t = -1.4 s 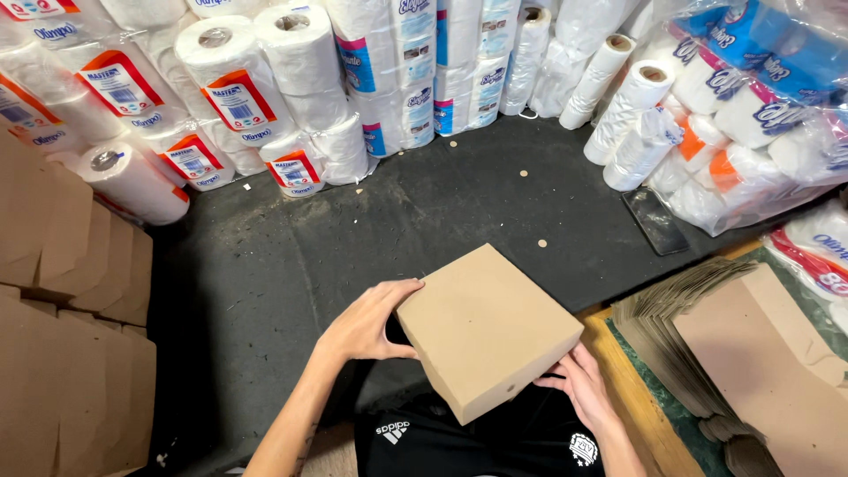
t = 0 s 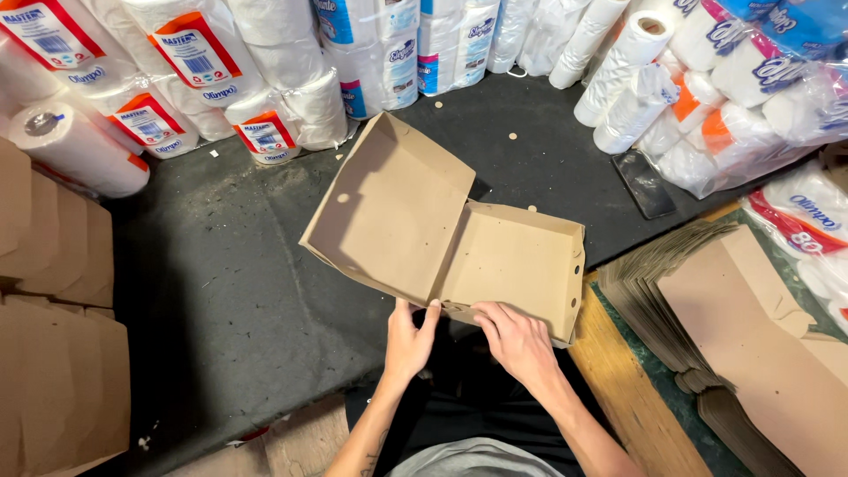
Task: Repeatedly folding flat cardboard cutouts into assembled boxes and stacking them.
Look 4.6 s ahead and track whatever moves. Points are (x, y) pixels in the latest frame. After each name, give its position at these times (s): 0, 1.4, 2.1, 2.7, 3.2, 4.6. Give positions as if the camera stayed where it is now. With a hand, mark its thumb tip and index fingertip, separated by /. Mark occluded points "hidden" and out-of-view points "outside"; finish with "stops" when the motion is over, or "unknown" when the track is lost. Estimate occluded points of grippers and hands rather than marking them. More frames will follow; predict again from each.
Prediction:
brown cardboard box: (450, 245) (498, 230) (421, 282) (446, 221) (447, 220) (442, 232)
left hand: (438, 307)/(422, 283) (395, 321)/(398, 313) (341, 315)/(362, 300) (459, 294)/(439, 287) (452, 292)/(438, 282) (391, 294)/(409, 276)
right hand: (477, 316)/(475, 312) (410, 310)/(426, 312) (488, 348)/(484, 360) (518, 309)/(527, 303) (538, 309)/(538, 305) (425, 287)/(428, 287)

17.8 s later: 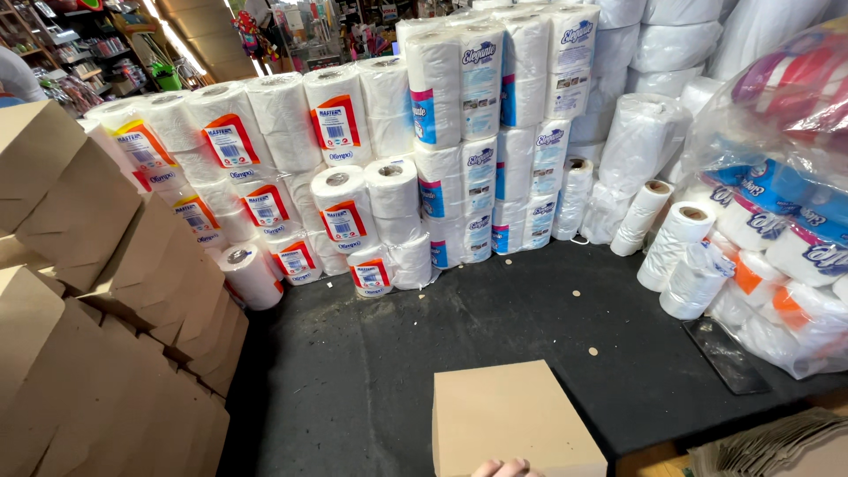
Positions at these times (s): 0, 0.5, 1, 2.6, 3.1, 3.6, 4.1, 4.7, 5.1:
brown cardboard box: hidden (512, 410) (527, 417) (500, 370) (469, 370) (520, 364) (555, 369) (558, 370) (520, 381)

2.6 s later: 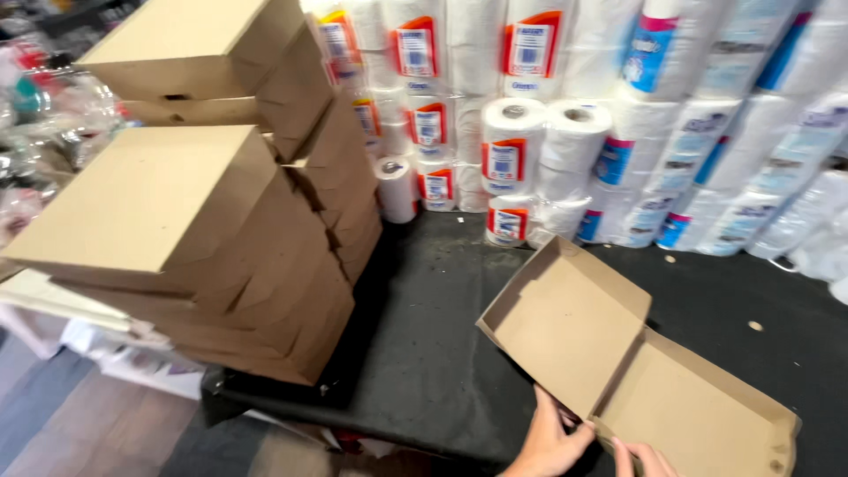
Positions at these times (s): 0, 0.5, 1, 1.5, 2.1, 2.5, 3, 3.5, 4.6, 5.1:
brown cardboard box: (623, 364) (588, 351) (659, 370) (697, 391) (701, 394) (646, 386) (653, 388) (622, 349) (625, 361) (616, 356)
left hand: (593, 420)/(555, 372) (571, 408)/(568, 421) (542, 419)/(543, 381) (551, 425)/(536, 375) (534, 397)/(536, 378) (520, 364)/(538, 364) (554, 390)/(564, 385) (619, 442)/(604, 425) (552, 394)/(546, 391) (540, 393)/(561, 390)

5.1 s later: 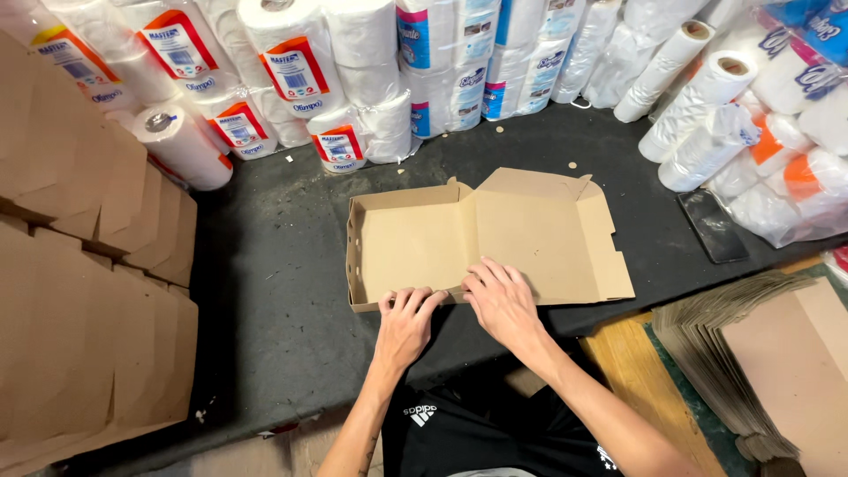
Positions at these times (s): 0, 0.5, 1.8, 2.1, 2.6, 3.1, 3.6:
brown cardboard box: (480, 244) (483, 243) (476, 193) (478, 191) (477, 195) (482, 268) (496, 276)
left hand: (427, 307)/(443, 296) (421, 306)/(430, 294) (466, 341)/(463, 317) (413, 320)/(413, 296) (421, 321)/(419, 295) (381, 386)/(379, 375) (339, 356)/(341, 354)
right hand: (466, 297)/(468, 292) (479, 310)/(481, 306) (503, 322)/(507, 314) (495, 323)/(496, 319) (489, 332)/(492, 329) (518, 334)/(535, 300) (555, 327)/(570, 268)

